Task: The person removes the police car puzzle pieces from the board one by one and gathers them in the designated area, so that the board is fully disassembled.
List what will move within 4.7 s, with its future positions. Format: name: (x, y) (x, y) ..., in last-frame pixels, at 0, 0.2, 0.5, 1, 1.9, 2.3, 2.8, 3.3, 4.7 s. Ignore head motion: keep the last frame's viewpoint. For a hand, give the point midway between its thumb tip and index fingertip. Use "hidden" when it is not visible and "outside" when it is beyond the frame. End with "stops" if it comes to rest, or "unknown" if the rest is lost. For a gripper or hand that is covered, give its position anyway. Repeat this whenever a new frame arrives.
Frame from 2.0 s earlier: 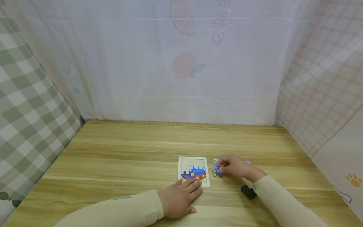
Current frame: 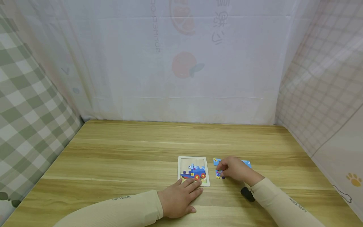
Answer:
right hand: (222, 176) (223, 176) (223, 175) (219, 165) (201, 167) (199, 168) (197, 169) (197, 169) (195, 166)

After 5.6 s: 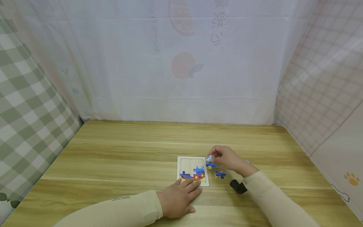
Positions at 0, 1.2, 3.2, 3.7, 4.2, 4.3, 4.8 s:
blue puzzle piece with cartoon eyes: (210, 163) (232, 172) (234, 176) stops
right hand: (213, 160) (235, 169) (237, 173) (237, 173) (230, 168) (226, 167) (211, 168)

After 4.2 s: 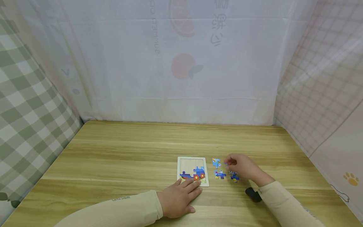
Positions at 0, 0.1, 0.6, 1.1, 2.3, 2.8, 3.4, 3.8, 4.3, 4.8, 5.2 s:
blue puzzle piece with car rear: (200, 170) (200, 170) (200, 170) (200, 170) (198, 170) (199, 169) (211, 164) (224, 163) (239, 166) (248, 174) (248, 177)
right hand: (230, 168) (226, 168) (211, 168) (203, 171) (203, 170) (204, 168) (216, 162) (229, 161) (244, 166) (254, 173) (254, 176)

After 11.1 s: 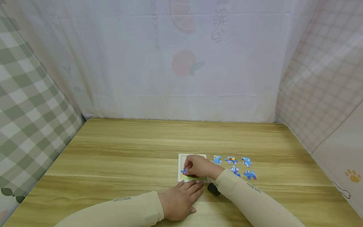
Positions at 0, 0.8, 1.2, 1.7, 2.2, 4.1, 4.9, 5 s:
corner puzzle piece with car bumper: (185, 174) (185, 173) (185, 172) (200, 171) (214, 178) (223, 186) stops
right hand: (189, 173) (189, 170) (189, 168) (203, 167) (217, 174) (227, 182) (226, 185) (226, 186)

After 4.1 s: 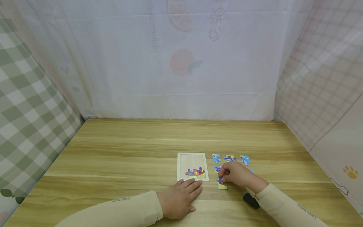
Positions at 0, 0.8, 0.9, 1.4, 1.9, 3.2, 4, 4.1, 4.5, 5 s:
right hand: (226, 180) (224, 183) (224, 184) (225, 184) (218, 172) (195, 174) (195, 173) (195, 173) (194, 171) (199, 167)

